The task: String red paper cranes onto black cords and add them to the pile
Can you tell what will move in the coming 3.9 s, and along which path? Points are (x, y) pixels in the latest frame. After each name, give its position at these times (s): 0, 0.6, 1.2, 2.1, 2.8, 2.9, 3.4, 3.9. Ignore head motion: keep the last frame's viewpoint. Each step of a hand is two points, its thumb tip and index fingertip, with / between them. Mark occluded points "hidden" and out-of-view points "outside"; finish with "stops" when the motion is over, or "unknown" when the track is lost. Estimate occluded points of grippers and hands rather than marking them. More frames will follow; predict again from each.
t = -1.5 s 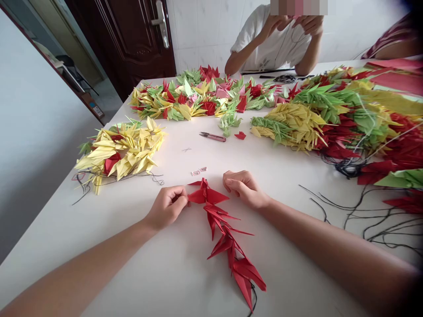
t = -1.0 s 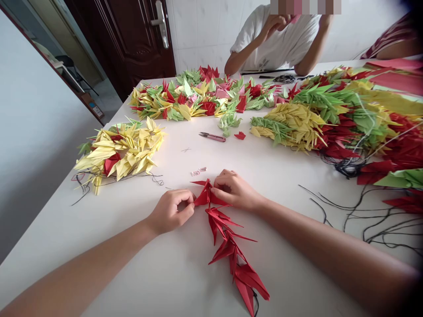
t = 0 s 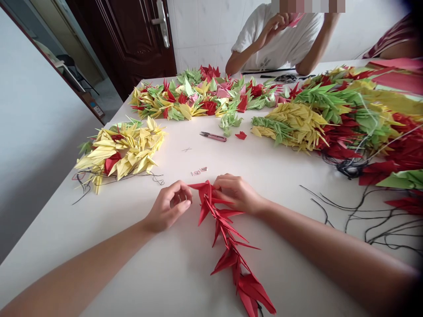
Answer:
left hand: (191, 202)/(191, 201) (193, 189)/(190, 201) (194, 191)/(189, 202) (196, 196)/(188, 205) (194, 190)/(185, 204) (194, 190)/(183, 205) (193, 189)/(182, 203) (195, 191)/(180, 204)
right hand: (212, 191)/(217, 198) (214, 184)/(220, 194) (214, 183)/(222, 192) (213, 192)/(225, 198) (211, 191)/(229, 196) (210, 191)/(230, 196) (213, 184)/(235, 191) (216, 181)/(235, 192)

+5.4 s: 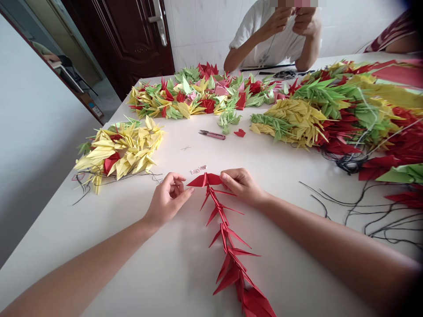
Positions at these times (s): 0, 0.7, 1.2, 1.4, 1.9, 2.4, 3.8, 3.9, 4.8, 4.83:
string of red paper cranes on black cord: (226, 242) (226, 242) (227, 242) (227, 242) (226, 242) (226, 241) (226, 242) (226, 242) (225, 200) (225, 200)
left hand: (193, 188)/(186, 186) (189, 187)/(185, 200) (188, 187)/(185, 201) (189, 187)/(185, 200) (188, 186)/(184, 200) (187, 185)/(183, 200) (187, 184)/(184, 197) (187, 184)/(185, 197) stops
right hand: (218, 174)/(235, 186) (219, 173)/(238, 184) (218, 172)/(234, 185) (221, 164)/(234, 182) (215, 177)/(235, 184) (216, 175)/(235, 183) (211, 177)/(213, 182) (212, 177)/(215, 184) (247, 151)/(249, 143) (247, 153)/(249, 143)

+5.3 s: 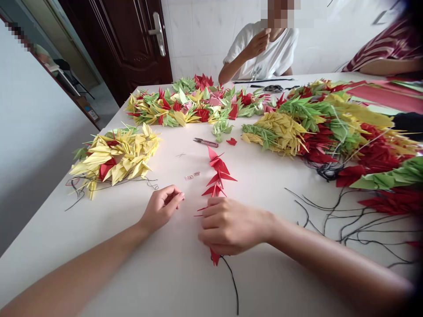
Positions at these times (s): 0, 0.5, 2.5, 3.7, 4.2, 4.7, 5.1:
string of red paper cranes on black cord: (216, 194) (216, 205) (244, 127) (296, 87) (218, 188) (214, 193) (216, 193)
left hand: (183, 194)/(181, 203) (184, 196)/(181, 205) (179, 196)/(189, 206) (183, 198)/(187, 212) (171, 185)/(180, 190) (172, 189)/(176, 198) (177, 222)/(172, 221)
right hand: (209, 238)/(219, 238) (231, 294)/(232, 295) unknown

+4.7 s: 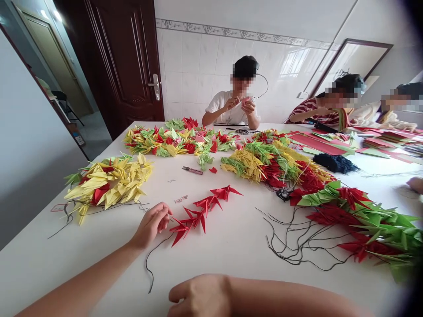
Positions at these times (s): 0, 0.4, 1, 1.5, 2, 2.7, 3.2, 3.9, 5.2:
string of red paper cranes on black cord: (202, 211) (203, 212) (204, 208) (194, 205) (194, 207) (194, 208) (190, 209) (204, 208) (210, 200)
left hand: (168, 209)/(169, 217) (169, 241)/(165, 240) (173, 219)/(167, 224) (151, 201)/(149, 203) (156, 210)/(149, 211) (157, 215)/(149, 215) (157, 214)/(149, 214) (171, 223)/(167, 228) (177, 224)/(179, 208)
right hand: outside outside outside outside outside (186, 273)/(175, 269) (204, 208)/(200, 201) (210, 204)/(203, 194) (196, 221)/(190, 214)

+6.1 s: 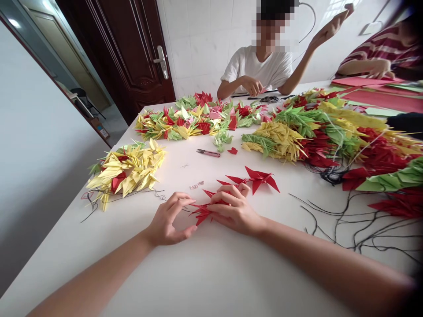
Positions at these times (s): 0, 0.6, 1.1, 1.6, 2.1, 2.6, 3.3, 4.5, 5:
left hand: (192, 223)/(195, 203) (200, 225)/(201, 205) (193, 218)/(199, 219) (197, 232)/(196, 209) (193, 217)/(197, 211) (190, 215)/(192, 215) (191, 219)/(193, 220) (189, 211)/(194, 212) (185, 215)/(181, 224)

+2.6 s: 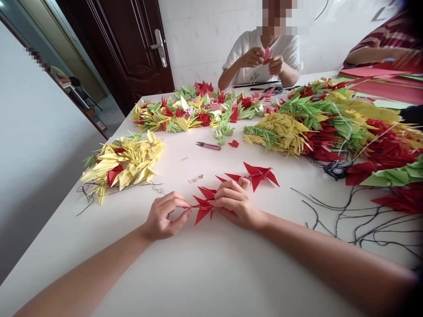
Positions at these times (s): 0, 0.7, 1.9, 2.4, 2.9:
left hand: (189, 209)/(191, 209) (190, 214)/(192, 214) (188, 205)/(193, 206) (183, 209)/(179, 219) (181, 201)/(175, 211)

